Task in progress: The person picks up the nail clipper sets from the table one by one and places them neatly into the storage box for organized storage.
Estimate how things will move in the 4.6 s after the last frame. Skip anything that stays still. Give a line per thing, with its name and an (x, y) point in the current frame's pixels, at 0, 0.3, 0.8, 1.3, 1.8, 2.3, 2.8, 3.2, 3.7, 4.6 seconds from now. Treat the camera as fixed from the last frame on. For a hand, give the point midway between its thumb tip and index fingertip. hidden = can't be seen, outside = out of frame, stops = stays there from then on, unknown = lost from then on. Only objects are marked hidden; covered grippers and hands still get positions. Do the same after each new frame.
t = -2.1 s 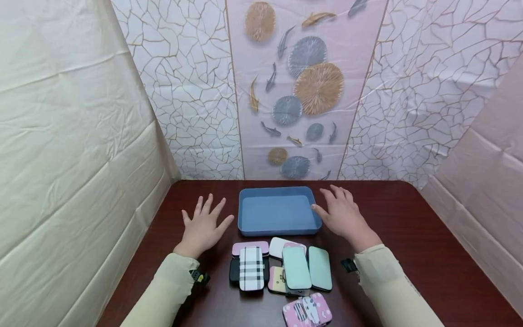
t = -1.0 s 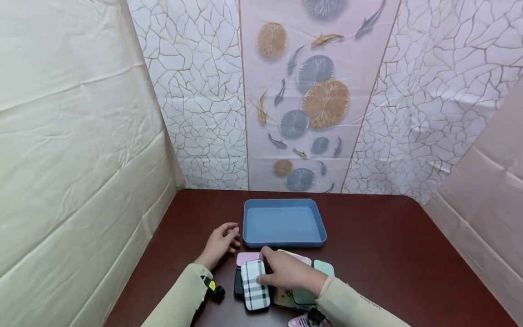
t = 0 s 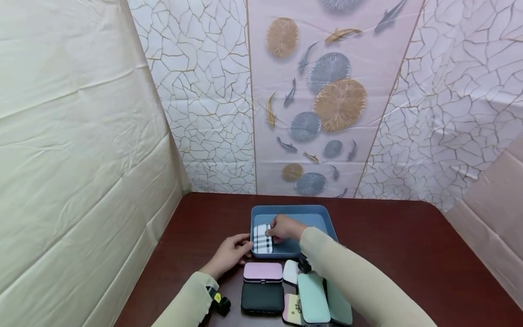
mint green nail clipper case: (313, 298) (313, 298) (313, 298) (315, 296) (310, 291) (295, 246) (287, 237) stops
right hand: (275, 232) (275, 232) (291, 233) (317, 280) (316, 275) (304, 236) (295, 225) (293, 224) stops

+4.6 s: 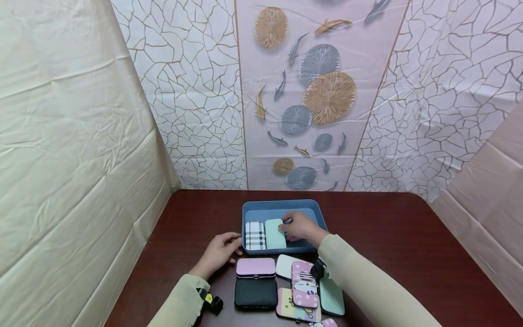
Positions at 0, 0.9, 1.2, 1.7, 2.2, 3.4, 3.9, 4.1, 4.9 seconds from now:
pink cartoon nail clipper case: (305, 283) (305, 283) (305, 283) (311, 288) (310, 290) (304, 261) (299, 232) (299, 222) (296, 231)
right hand: (284, 223) (297, 233) (310, 261) (312, 278) (311, 277) (308, 240) (307, 217) (308, 210) (304, 219)

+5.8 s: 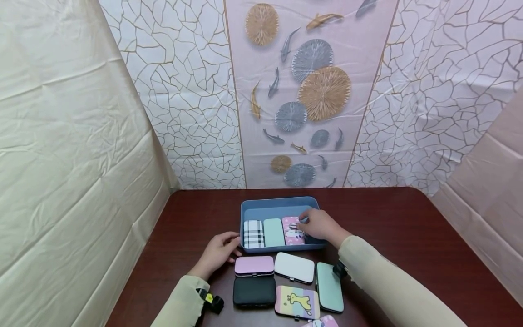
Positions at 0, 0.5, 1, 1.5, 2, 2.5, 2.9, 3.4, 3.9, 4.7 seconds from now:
white nail clipper case: (294, 267) (293, 269) (293, 270) (294, 273) (295, 268) (307, 219) (312, 217) (309, 223) (311, 226) (311, 229)
right hand: (303, 221) (294, 253) (301, 270) (301, 268) (302, 259) (318, 216) (323, 213) (320, 218) (321, 217) (322, 226)

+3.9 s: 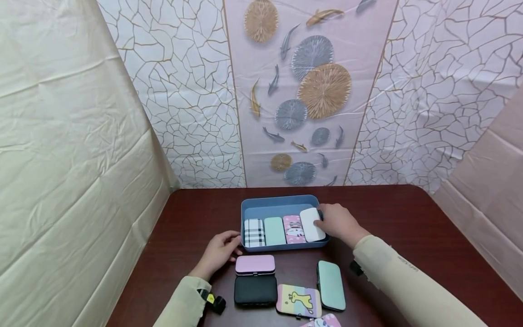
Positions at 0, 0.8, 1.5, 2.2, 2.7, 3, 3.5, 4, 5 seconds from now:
mint green nail clipper case: (332, 285) (332, 285) (332, 285) (331, 289) (326, 275) (323, 274) (291, 237) (266, 210) (257, 211)
right hand: (322, 215) (323, 224) (333, 263) (329, 278) (333, 273) (330, 272) (301, 236) (277, 213) (269, 213)

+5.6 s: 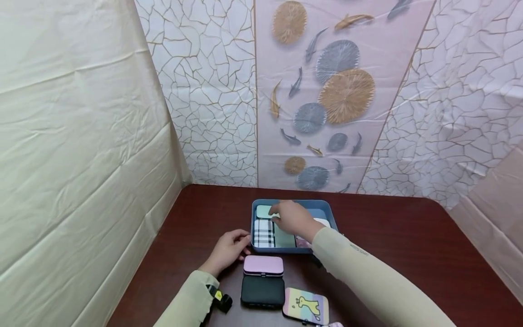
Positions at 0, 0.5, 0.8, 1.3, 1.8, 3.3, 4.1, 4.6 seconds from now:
plain pink nail clipper case: (263, 264) (263, 264) (262, 265) (261, 264) (262, 269) (306, 215) (308, 210) (308, 212)
right hand: (275, 218) (273, 260) (276, 265) (276, 266) (276, 271) (319, 221) (320, 211) (319, 214)

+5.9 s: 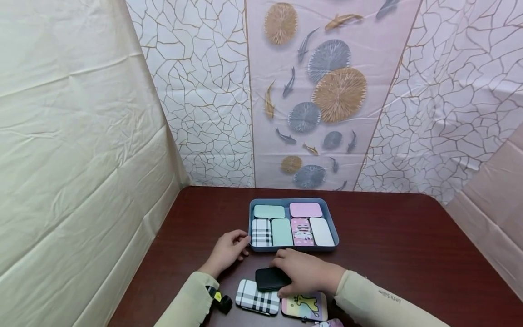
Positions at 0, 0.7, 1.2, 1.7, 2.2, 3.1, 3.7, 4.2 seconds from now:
black nail clipper case: (275, 278) (282, 276) (287, 273) (287, 273) (287, 272) (293, 273) (291, 271) (280, 241)
right hand: (277, 280) (292, 277) (298, 271) (297, 271) (298, 272) (305, 272) (304, 268) (292, 241)

